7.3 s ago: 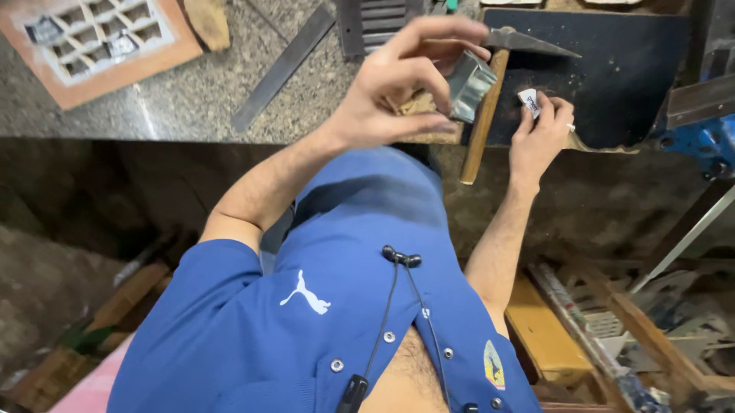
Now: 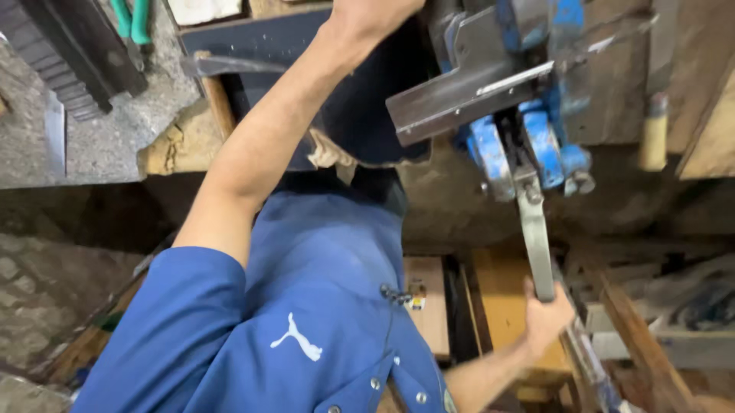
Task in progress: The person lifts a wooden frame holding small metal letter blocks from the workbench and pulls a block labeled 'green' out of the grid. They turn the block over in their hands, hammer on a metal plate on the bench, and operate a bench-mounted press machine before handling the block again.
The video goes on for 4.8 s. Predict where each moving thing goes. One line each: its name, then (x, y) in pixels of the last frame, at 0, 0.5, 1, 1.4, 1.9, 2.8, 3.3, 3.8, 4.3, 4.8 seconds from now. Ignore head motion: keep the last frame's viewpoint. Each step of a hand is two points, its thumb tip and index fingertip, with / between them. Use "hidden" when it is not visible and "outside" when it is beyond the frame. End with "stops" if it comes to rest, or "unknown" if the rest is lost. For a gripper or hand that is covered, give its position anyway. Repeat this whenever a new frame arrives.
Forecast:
white block labeled 'green': hidden hidden (273, 122) (273, 122) (193, 136) (104, 222) (105, 257) (92, 257) (106, 253) (138, 237)
bent steel strip cutting die: hidden hidden hidden (104, 143) outside (74, 232) (85, 239) (53, 248) (64, 249) (99, 233)
steel lever handle of the blue press: (535, 243) (547, 252) (534, 238) (516, 248) stops
right hand: (530, 287)/(544, 290) (542, 293)/(558, 296) (514, 259)/(543, 255) (266, 135)/(273, 102) (179, 159)/(165, 125) (95, 237)/(50, 227) (93, 260)/(46, 265) (77, 260)/(36, 264) (110, 243)/(70, 250) (127, 236)/(96, 237)

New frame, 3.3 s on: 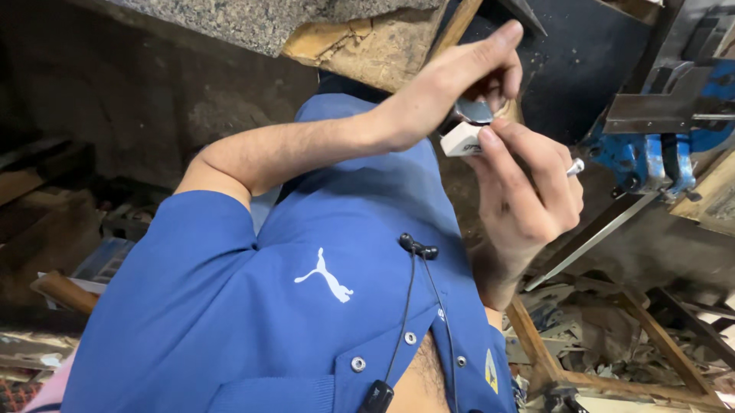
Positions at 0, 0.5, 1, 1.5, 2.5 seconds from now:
white block labeled 'green': (462, 140) (464, 135) (515, 137) (520, 133) (530, 115)
bent steel strip cutting die: (470, 112) (477, 109) (511, 116) (516, 114) (520, 96)
left hand: (508, 35)/(500, 100) (510, 41)/(509, 89) (529, 90)/(517, 88) (515, 98)/(506, 108) (508, 109)/(516, 108)
right hand: (470, 139)/(491, 125) (466, 131)/(487, 119) (516, 128)/(544, 120) (525, 128)/(553, 118) (516, 116)/(553, 97)

